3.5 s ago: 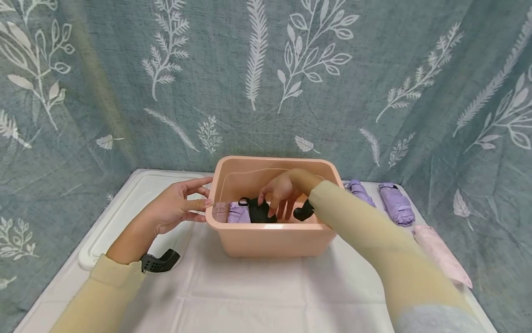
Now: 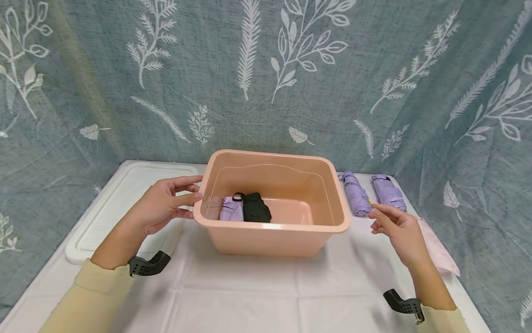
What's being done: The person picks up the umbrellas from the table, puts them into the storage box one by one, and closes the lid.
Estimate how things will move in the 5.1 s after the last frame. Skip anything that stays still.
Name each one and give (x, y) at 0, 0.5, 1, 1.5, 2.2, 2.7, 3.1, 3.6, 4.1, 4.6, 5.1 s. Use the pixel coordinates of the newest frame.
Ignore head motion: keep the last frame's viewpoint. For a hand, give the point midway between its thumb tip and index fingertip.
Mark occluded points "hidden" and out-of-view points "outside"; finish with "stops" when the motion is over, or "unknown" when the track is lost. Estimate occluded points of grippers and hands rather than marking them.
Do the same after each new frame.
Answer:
pale pink folded umbrella: (437, 249) (437, 249) (437, 249) (437, 249) (432, 248) (431, 247) (429, 246) (428, 245) (424, 246) (412, 241) (402, 232)
right hand: (357, 208) (390, 217) (414, 225) (413, 229) (411, 228) (407, 227) (402, 229) (398, 230) (395, 231) (385, 223) (378, 216)

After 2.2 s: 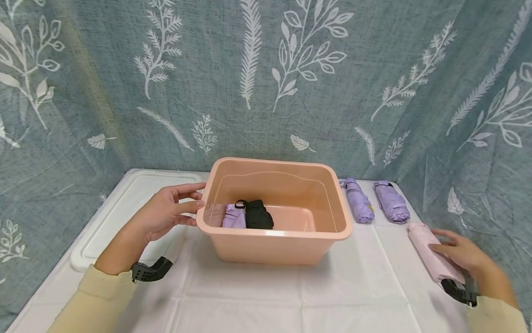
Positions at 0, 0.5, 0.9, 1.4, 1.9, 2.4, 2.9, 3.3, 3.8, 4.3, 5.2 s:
pale pink folded umbrella: (432, 253) (431, 252) (429, 251) (427, 250) (424, 251) (410, 245) (399, 235) (392, 231) (381, 219) (361, 199) (314, 186)
right hand: (415, 235) (411, 234) (405, 235) (402, 237) (399, 237) (388, 229) (380, 222) (374, 216) (363, 202) (340, 183) (295, 169)

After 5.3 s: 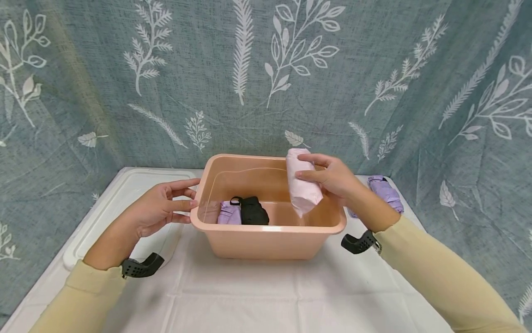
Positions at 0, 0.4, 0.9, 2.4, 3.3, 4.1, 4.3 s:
pale pink folded umbrella: (303, 181) (295, 188) (293, 191) (277, 208) (278, 216) stops
right hand: (285, 166) (274, 174) (267, 178) (253, 200) (258, 209) stops

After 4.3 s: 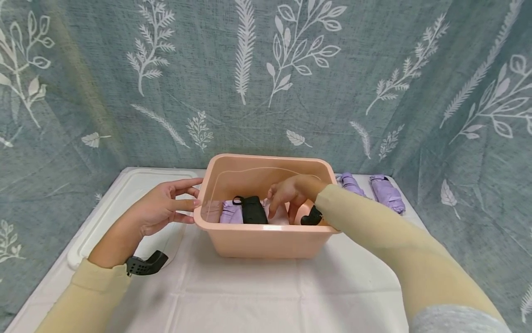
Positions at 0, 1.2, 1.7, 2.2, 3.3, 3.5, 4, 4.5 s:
right hand: (258, 208) (256, 208) (256, 208) (255, 207) (267, 179) (275, 171) (301, 161) (331, 157)

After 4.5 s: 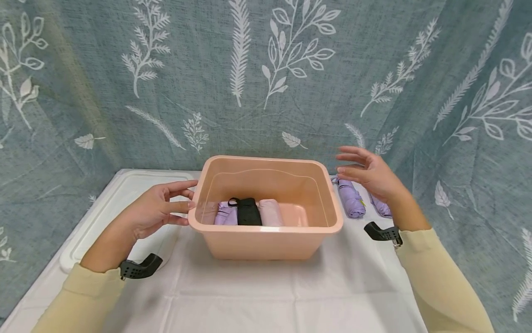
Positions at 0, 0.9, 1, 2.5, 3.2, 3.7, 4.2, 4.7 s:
right hand: (326, 159) (363, 170) (367, 172) (365, 188) (360, 191) stops

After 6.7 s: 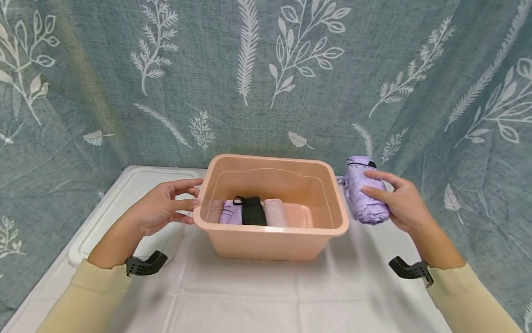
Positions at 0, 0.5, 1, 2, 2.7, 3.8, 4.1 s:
lavender folded umbrella: (367, 190) (346, 181) (320, 177) (299, 184) (290, 200) (285, 210) (288, 212)
right hand: (348, 180) (328, 170) (303, 169) (276, 176) (266, 195) (269, 213) (274, 216)

